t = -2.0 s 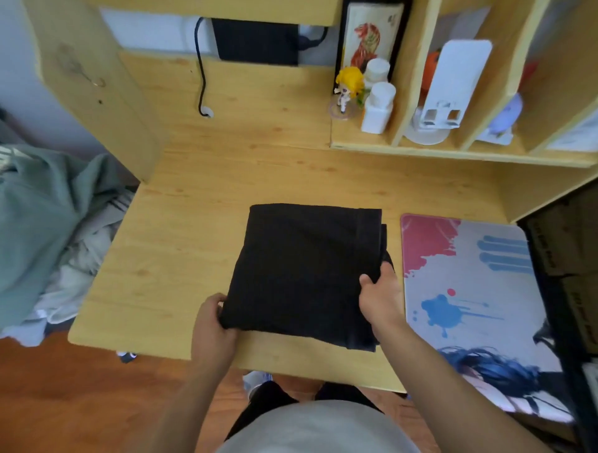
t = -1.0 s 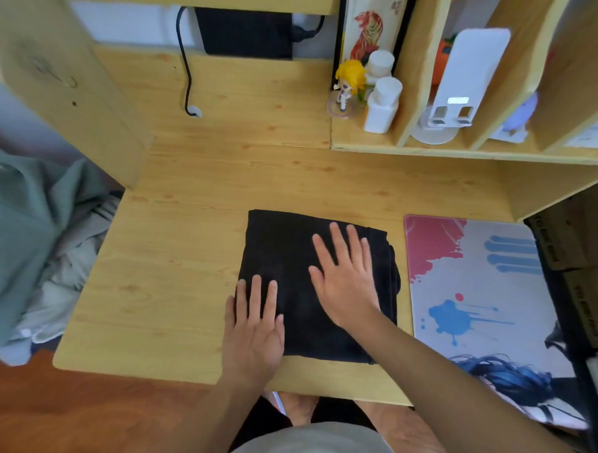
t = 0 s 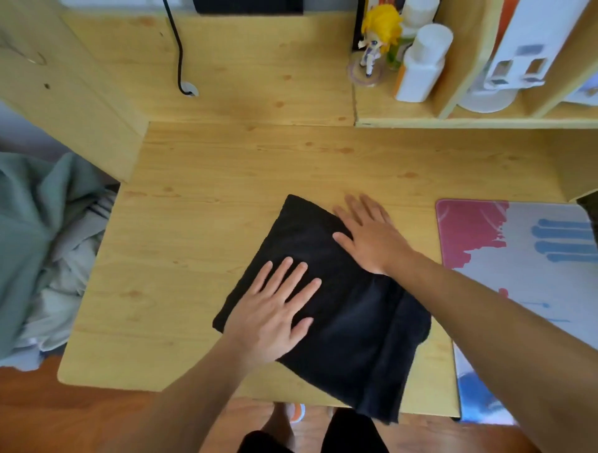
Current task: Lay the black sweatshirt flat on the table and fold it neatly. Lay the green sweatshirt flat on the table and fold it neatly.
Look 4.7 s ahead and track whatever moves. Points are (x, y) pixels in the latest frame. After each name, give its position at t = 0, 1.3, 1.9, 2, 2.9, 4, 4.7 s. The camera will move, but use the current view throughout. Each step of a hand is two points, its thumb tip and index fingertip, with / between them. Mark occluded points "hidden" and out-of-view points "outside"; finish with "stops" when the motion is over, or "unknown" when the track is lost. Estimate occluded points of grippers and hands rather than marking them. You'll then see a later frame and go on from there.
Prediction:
black sweatshirt: (332, 304) (295, 351) outside outside outside stops
green hooded sweatshirt: (30, 224) (30, 224) (30, 224) (30, 224) (30, 224) outside outside
left hand: (308, 319)/(314, 280) (248, 374)/(264, 364) outside outside/(593, 360) (400, 394)/(399, 398) outside outside
right hand: (336, 230)/(339, 203) (364, 376)/(362, 356) outside outside (504, 361)/(490, 324) outside unknown

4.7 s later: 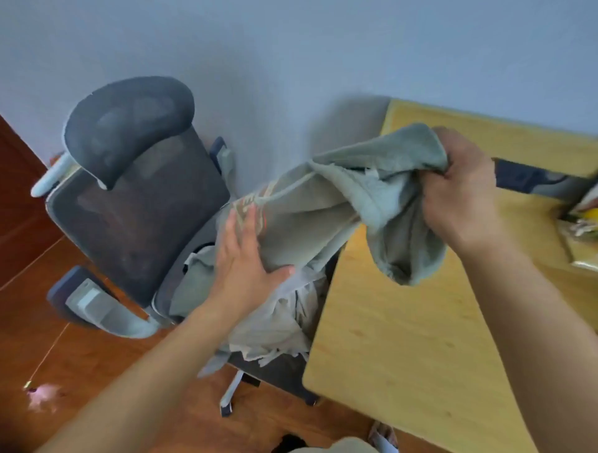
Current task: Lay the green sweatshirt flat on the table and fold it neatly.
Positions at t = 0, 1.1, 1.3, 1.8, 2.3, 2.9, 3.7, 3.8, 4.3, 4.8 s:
green hooded sweatshirt: (313, 215) outside outside (536, 429) (537, 417) (541, 429) (503, 384) (504, 401) (501, 381) (556, 397)
left hand: (295, 266)/(252, 203) outside outside outside/(553, 322) outside outside outside outside (486, 258)/(513, 231) outside

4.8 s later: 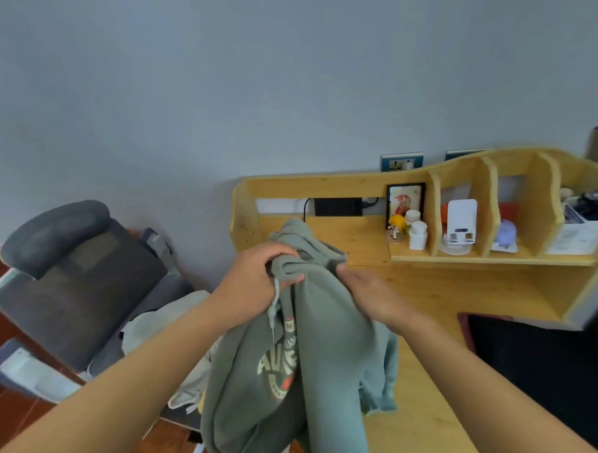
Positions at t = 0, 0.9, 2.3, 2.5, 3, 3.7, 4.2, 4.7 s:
green hooded sweatshirt: (299, 350) (304, 344) (310, 327) (319, 320) (338, 310) (337, 319) (326, 372) (321, 321)
left hand: (305, 276)/(303, 262) (307, 275)/(313, 227) (224, 178)/(230, 176) (221, 184)/(227, 182) (231, 181)/(241, 179) (211, 213)/(233, 203) (244, 265)/(238, 274) (293, 256)/(280, 236)
right hand: (337, 261)/(326, 283) (313, 253)/(318, 257) (344, 275)/(328, 266) (372, 226)/(370, 236) (468, 161)/(449, 155) (463, 157)/(465, 174) (407, 260)/(412, 266) (354, 278)/(366, 251)

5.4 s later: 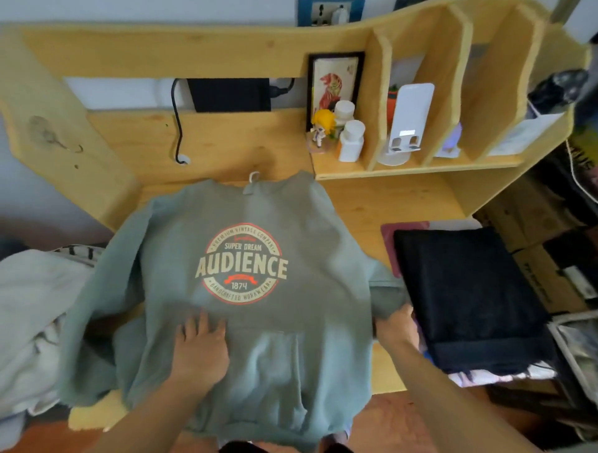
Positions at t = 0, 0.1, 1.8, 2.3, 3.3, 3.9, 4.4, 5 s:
green hooded sweatshirt: (245, 304) (249, 301) (277, 300) (268, 297) (277, 296) (261, 315) (259, 317) (259, 311)
left hand: (227, 338)/(226, 309) (263, 347)/(266, 312) (306, 356)/(302, 325) (317, 362)/(295, 329) (122, 379)/(127, 379) (144, 368)/(154, 374) (194, 402)/(195, 362) (39, 345)/(46, 356)
right hand: (377, 317)/(403, 309) (387, 307)/(389, 289) (573, 281)/(562, 280) (389, 259)/(385, 240) (351, 337)/(366, 312) (290, 419)/(292, 361) (286, 415)/(286, 395) (198, 368)/(200, 331)

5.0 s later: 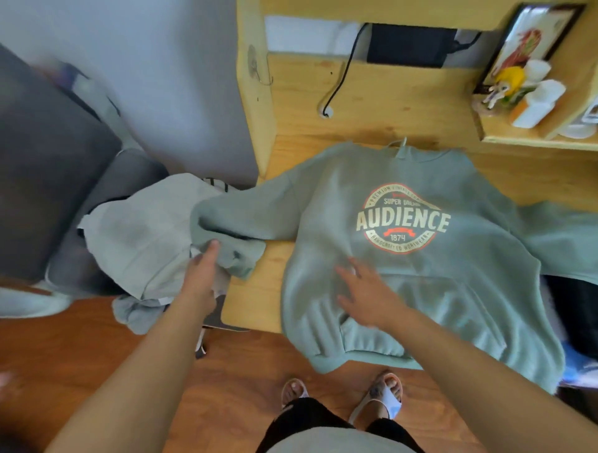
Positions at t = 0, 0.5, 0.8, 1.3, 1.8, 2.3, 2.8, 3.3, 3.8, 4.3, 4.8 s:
green hooded sweatshirt: (406, 257) (394, 257) (396, 256) (395, 255) (395, 255) (391, 262) (394, 260) (391, 257) (397, 257) (392, 259) (413, 238)
left hand: (218, 243)/(212, 257) (89, 175)/(93, 172) (149, 212)/(123, 190) (267, 273)/(264, 275) (301, 336)/(290, 330) (268, 326)/(261, 328) (333, 274)/(336, 251) (332, 269)/(334, 253) (311, 218)/(316, 211) (354, 228)/(350, 218) (339, 164)/(352, 156)
right hand: (339, 296)/(337, 267) (329, 304)/(330, 277) (345, 293)/(345, 269) (472, 334)/(489, 315) (522, 356)/(558, 360) (534, 382)/(555, 369) (432, 215)/(426, 193) (410, 170)/(401, 162) (457, 215)/(449, 214) (400, 162)/(397, 159) (460, 243)/(445, 241)

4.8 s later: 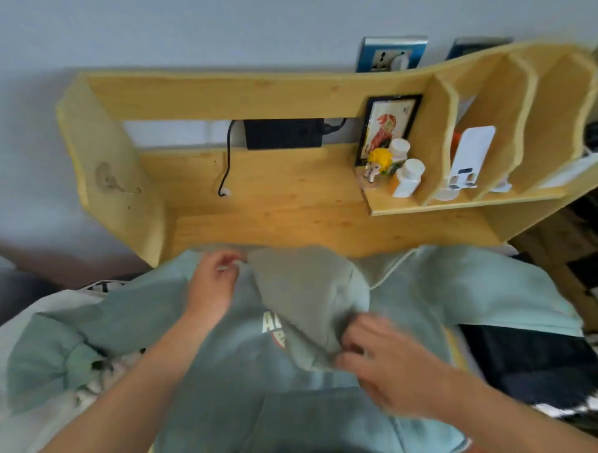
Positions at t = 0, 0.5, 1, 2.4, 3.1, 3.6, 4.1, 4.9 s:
green hooded sweatshirt: (318, 355) (319, 363) (313, 348) (305, 350) (314, 350) stops
left hand: (235, 269)/(244, 261) (245, 281)/(249, 287) (257, 267)/(238, 267) (281, 294)/(304, 311) (312, 312)/(312, 310) (249, 277)/(263, 270) (286, 289)/(284, 270) (269, 261)/(274, 258)
right hand: (361, 359)/(346, 360) (380, 280)/(378, 282) (357, 280)/(364, 274) (314, 305)/(314, 306) (316, 305)/(315, 299) (360, 291)/(361, 293) (336, 296)/(328, 265) (353, 250)/(332, 246)

